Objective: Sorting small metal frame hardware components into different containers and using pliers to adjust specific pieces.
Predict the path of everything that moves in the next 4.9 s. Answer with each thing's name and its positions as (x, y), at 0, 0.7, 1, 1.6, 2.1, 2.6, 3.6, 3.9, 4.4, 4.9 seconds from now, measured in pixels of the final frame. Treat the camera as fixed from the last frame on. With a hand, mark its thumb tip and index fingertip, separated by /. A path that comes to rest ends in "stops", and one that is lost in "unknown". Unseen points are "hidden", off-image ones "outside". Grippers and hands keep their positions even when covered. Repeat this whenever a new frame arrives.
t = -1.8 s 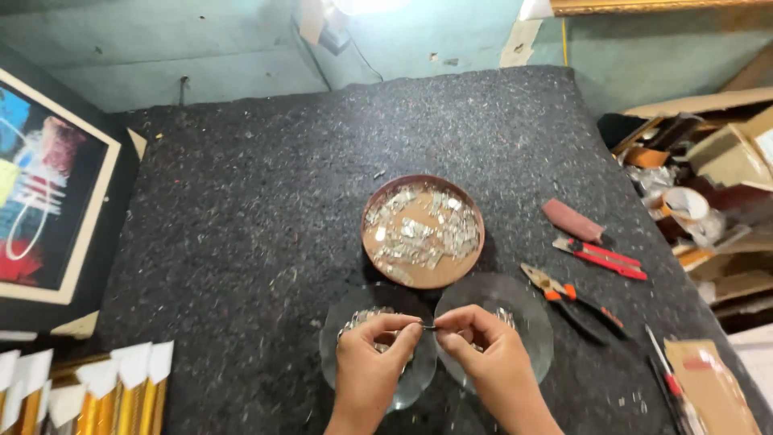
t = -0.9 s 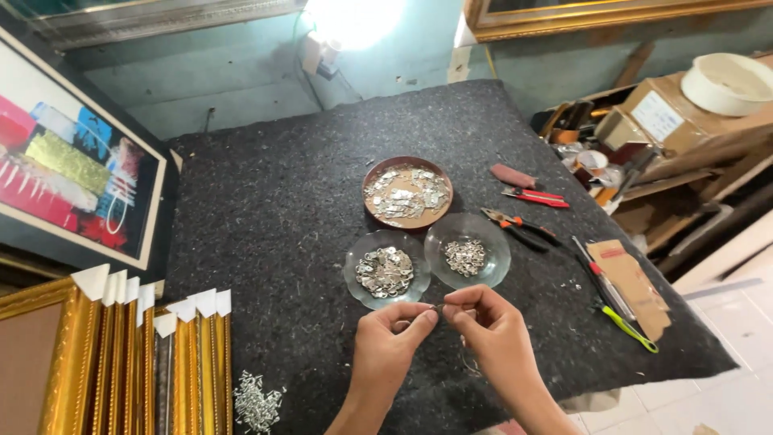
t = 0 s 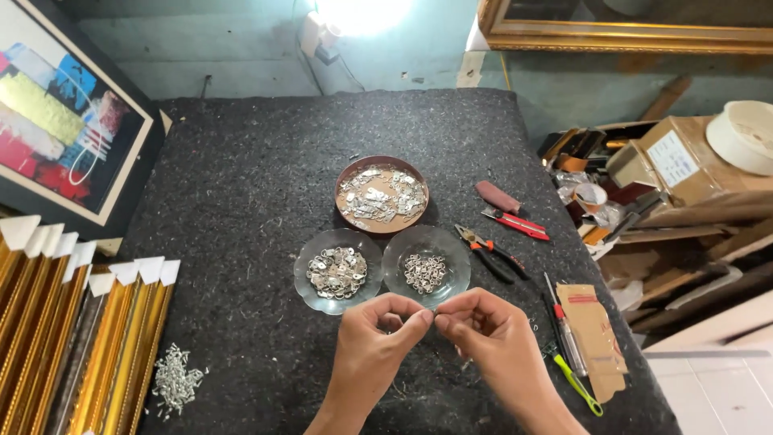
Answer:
small metal frame hanger: (434, 315) (442, 301) (451, 297) (468, 311) (461, 317) (460, 316) (466, 296) (463, 308) (466, 298) (463, 291)
left hand: (429, 311)/(428, 327) (439, 296)/(437, 307) (447, 300)/(452, 295) (474, 311)/(462, 298) (467, 314)/(457, 311) (460, 316)/(454, 304) (462, 298)/(462, 307) (459, 300)/(454, 323) (459, 294)/(464, 302) (458, 286)/(459, 297)
right hand: (439, 318)/(438, 317) (458, 305)/(443, 282) (461, 299)/(455, 301) (474, 308)/(474, 313) (469, 312)/(476, 319) (470, 310)/(466, 309) (475, 299)/(472, 294) (476, 307)/(474, 305) (473, 301)/(474, 300) (468, 300)/(476, 294)

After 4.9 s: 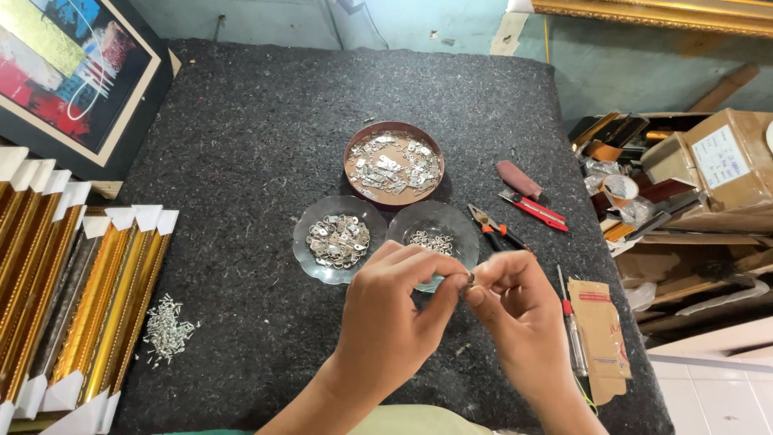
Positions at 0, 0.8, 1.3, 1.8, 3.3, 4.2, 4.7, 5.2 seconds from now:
orange and black pliers: (498, 233) (498, 233) (498, 233) (498, 233) (478, 296) (475, 301) (469, 271) (560, 221)
small metal frame hanger: (469, 279) (465, 274) (471, 279) (441, 255) (417, 229) (429, 233) (396, 227) (394, 269)
left hand: (464, 274)/(464, 285) (460, 281)/(462, 277) (462, 276)/(470, 277) (441, 262)/(442, 264) (408, 229)/(415, 226) (419, 225)/(424, 230) (390, 227)/(392, 222) (388, 270)/(392, 265)
right hand: (473, 289)/(483, 283) (474, 284)/(468, 266) (478, 280)/(478, 291) (481, 251)/(464, 250) (487, 282)/(515, 332) (483, 285)/(513, 334) (485, 262)/(475, 297) (575, 221)/(558, 243)

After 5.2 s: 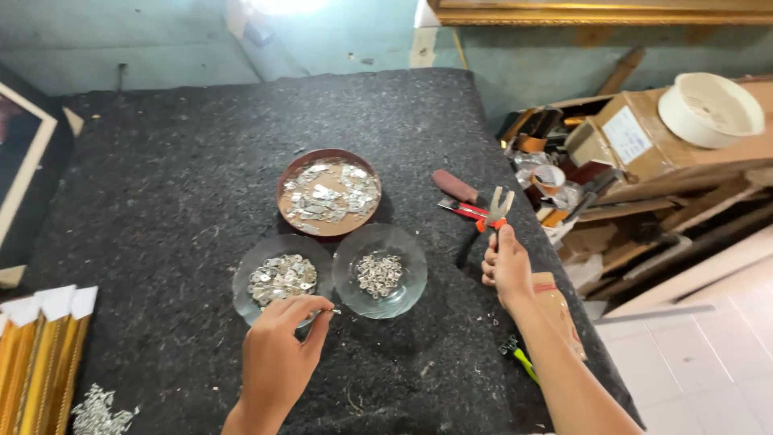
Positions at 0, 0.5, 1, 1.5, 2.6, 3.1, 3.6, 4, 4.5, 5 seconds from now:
orange and black pliers: (492, 227) (488, 242) (448, 222) (447, 223) (426, 229) stops
small metal frame hanger: (335, 312) (375, 291) (345, 281) hidden hidden hidden hidden hidden hidden hidden
small metal frame hanger: hidden hidden hidden hidden hidden hidden (282, 173) (261, 184) (237, 217) (212, 340)
left hand: (328, 314)/(332, 307) (370, 294)/(372, 292) (340, 286)/(345, 281) (307, 318)/(318, 304) (322, 213)/(322, 211) (327, 204)/(328, 203) (277, 167)/(286, 169) (258, 190)/(263, 178) (201, 210)/(203, 210) (158, 354)/(156, 354)
right hand: (507, 224)/(496, 248) (503, 243)/(490, 269) (452, 222)/(453, 244) (458, 229)/(457, 250) (443, 219)/(443, 218) (450, 200)/(446, 203) (333, 186)/(331, 187) (335, 192)/(330, 194) (271, 218)/(269, 217) (265, 333)/(263, 309)

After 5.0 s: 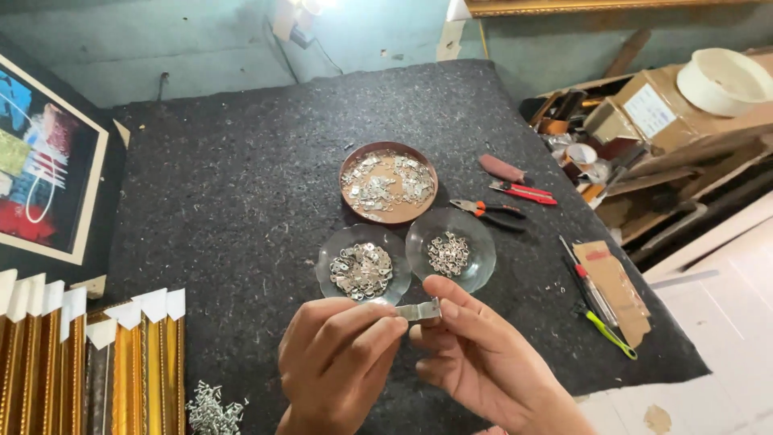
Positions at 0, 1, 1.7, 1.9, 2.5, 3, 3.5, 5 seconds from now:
small metal frame hanger: (418, 312) (543, 317) (599, 257) (587, 260) (585, 266) (595, 267) (597, 257) (552, 246)
left hand: (405, 321)/(402, 323) (547, 316)/(547, 323) (614, 268)/(591, 255) (615, 273)/(614, 272) (602, 276)/(599, 283) (593, 276)/(549, 273) (596, 266)/(548, 262) (563, 259)/(564, 260)
right hand: (445, 305)/(430, 286) (535, 300)/(562, 322) (610, 256)/(572, 256) (583, 263)/(561, 269) (589, 266)/(568, 264) (610, 256)/(594, 276) (604, 245)/(595, 265) (559, 242)/(562, 269)

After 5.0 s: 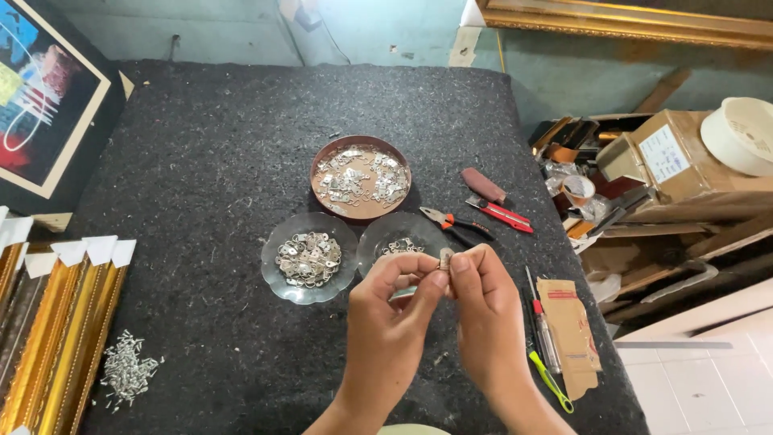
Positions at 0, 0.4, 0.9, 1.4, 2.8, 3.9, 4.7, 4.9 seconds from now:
orange and black pliers: (453, 224) (453, 224) (448, 221) (474, 224) (445, 291) (470, 250) stops
small metal frame hanger: (444, 260) (394, 276) (365, 275) (362, 250) (386, 259) (385, 248) (406, 255) hidden
left hand: (442, 275)/(444, 276) (390, 280)/(392, 284) (364, 281)/(365, 274) (358, 249)/(363, 252) (376, 263)/(383, 265) (378, 247)/(378, 242) (382, 267)/(385, 260) (402, 262)/(404, 258)
right hand: (459, 258)/(456, 287) (459, 246)/(453, 249) (452, 237)/(463, 234) (478, 230)/(471, 217) (436, 304)/(453, 305) (471, 267)/(479, 261) (466, 282)/(478, 263) (467, 282)/(478, 263)

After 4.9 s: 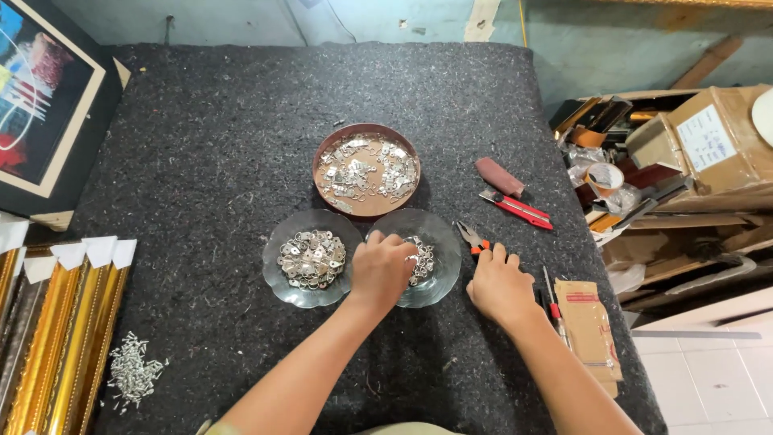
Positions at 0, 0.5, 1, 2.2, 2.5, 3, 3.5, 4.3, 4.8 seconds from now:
flat metal hanger plate: hidden hidden hidden hidden hidden hidden hidden (397, 159) (407, 249)
small metal hanger ring: hidden hidden hidden hidden hidden hidden hidden (413, 167) (427, 252)
left hand: (409, 264)/(411, 260) (391, 260)/(386, 258) (257, 255)/(270, 250) (370, 169)/(370, 174) (358, 177)/(368, 182) (366, 169)/(371, 167) (373, 164)/(373, 168) (394, 159)/(397, 162) (400, 249)/(397, 248)
right hand: (479, 283)/(491, 262) (475, 284)/(488, 264) (469, 285)/(486, 257) (439, 209)/(440, 201) (409, 169)/(409, 169) (382, 154)/(381, 146) (384, 155)/(386, 151) (420, 168)/(416, 162) (438, 252)/(432, 244)

